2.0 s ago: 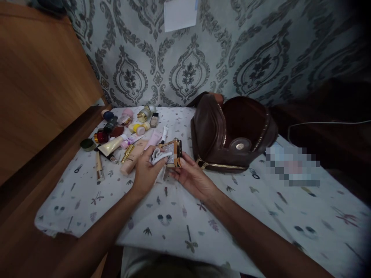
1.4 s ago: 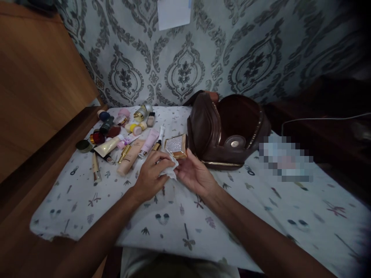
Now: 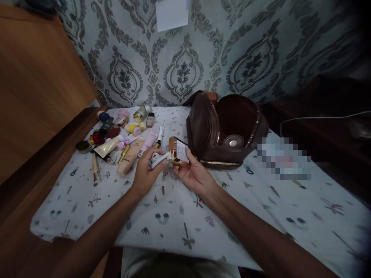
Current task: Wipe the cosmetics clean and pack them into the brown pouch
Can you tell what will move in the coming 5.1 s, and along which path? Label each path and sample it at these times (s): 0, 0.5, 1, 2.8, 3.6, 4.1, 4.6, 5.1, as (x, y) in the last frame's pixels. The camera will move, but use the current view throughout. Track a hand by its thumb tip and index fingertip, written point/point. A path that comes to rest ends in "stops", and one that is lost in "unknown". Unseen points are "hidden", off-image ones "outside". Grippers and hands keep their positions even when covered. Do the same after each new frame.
glittery silver and gold compact case: (179, 151) (174, 155) (179, 167) hidden hidden hidden hidden hidden
white wipe: (159, 160) (160, 161) (159, 160) (166, 171) (155, 165) (165, 163) (149, 152) (149, 150)
left hand: (165, 159)/(165, 156) (167, 161)/(166, 157) (163, 159)/(164, 157) (174, 157)/(163, 154) (155, 151)/(154, 148) (173, 169)/(172, 149) (152, 150)/(154, 147) (151, 153)/(155, 149)
right hand: (184, 148)/(177, 148) (177, 150)/(170, 156) (180, 155)/(171, 156) unknown

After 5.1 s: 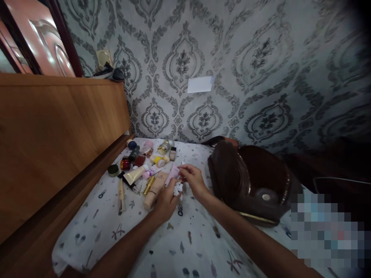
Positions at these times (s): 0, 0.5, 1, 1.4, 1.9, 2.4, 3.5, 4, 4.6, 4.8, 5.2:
white wipe: (178, 188) (178, 188) (178, 188) (178, 188) (180, 192) (188, 195) (191, 193) (192, 197) (181, 193) (178, 191) (179, 194)
frosted cream jar with gold lid: (164, 148) (164, 147) (163, 148) (171, 157) (188, 196) hidden (193, 203) (196, 193) (189, 198) (190, 194) (191, 192)
left hand: (180, 191)/(183, 187) (175, 202)/(184, 192) (181, 201)/(187, 197) (171, 192)/(178, 179) (181, 193)/(179, 175) (191, 201)/(195, 188) (189, 201)/(197, 191) (189, 202)/(195, 185) unknown
right hand: (179, 169)/(177, 168) (163, 149)/(165, 143) (162, 145)/(165, 143) (172, 154)/(173, 156) (196, 191)/(190, 188) (195, 200)/(191, 189) (197, 196)/(197, 193) (200, 193)/(195, 191) (200, 196)/(192, 192) (203, 192)/(194, 188) (202, 187)/(190, 190)

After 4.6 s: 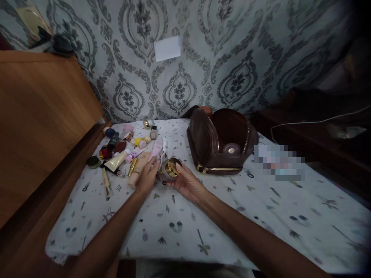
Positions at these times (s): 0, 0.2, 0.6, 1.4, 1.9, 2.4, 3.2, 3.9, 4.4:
white wipe: (162, 165) (159, 165) (160, 167) (158, 166) (155, 167) (162, 168) (161, 173) (158, 172) (166, 177)
frosted cream jar with gold lid: (169, 168) (170, 164) (172, 163) (168, 167) (165, 164) (171, 162) (168, 169) (164, 173) (174, 179)
right hand: (175, 164)/(170, 162) (179, 159)/(172, 158) (179, 156)/(170, 161) (173, 164)/(169, 160) (171, 167)/(174, 155) (170, 168)/(171, 154) (165, 180)/(166, 156) (163, 183)/(163, 163) (163, 185)/(163, 167)

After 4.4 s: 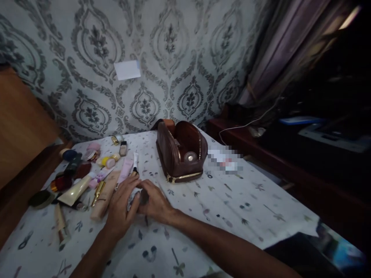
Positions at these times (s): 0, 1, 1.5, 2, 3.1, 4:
white wipe: (132, 198) (132, 191) (132, 188) (132, 182) (133, 193) (117, 181)
frosted cream jar with gold lid: (143, 198) (141, 180) (146, 174) (149, 173) (140, 187) (138, 184)
right hand: (132, 208)/(130, 186) (142, 192)/(144, 174) (140, 185)/(150, 161) (144, 182)/(147, 164) (146, 171)/(143, 178) (146, 180)/(137, 178)

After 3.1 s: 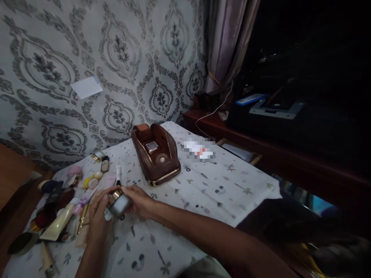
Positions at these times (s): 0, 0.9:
white wipe: (108, 212) (93, 205)
frosted cream jar with gold lid: (118, 203) (109, 203)
left hand: (109, 195)/(118, 190) (85, 194)/(98, 194)
right hand: (120, 186)/(122, 192) (114, 197)/(110, 197)

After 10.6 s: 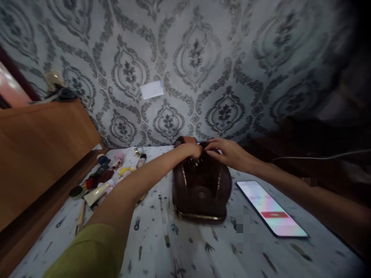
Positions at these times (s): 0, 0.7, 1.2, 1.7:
right hand: (206, 151)/(202, 152) (204, 168)/(198, 166) (148, 229)/(141, 227) (151, 226)/(143, 222)

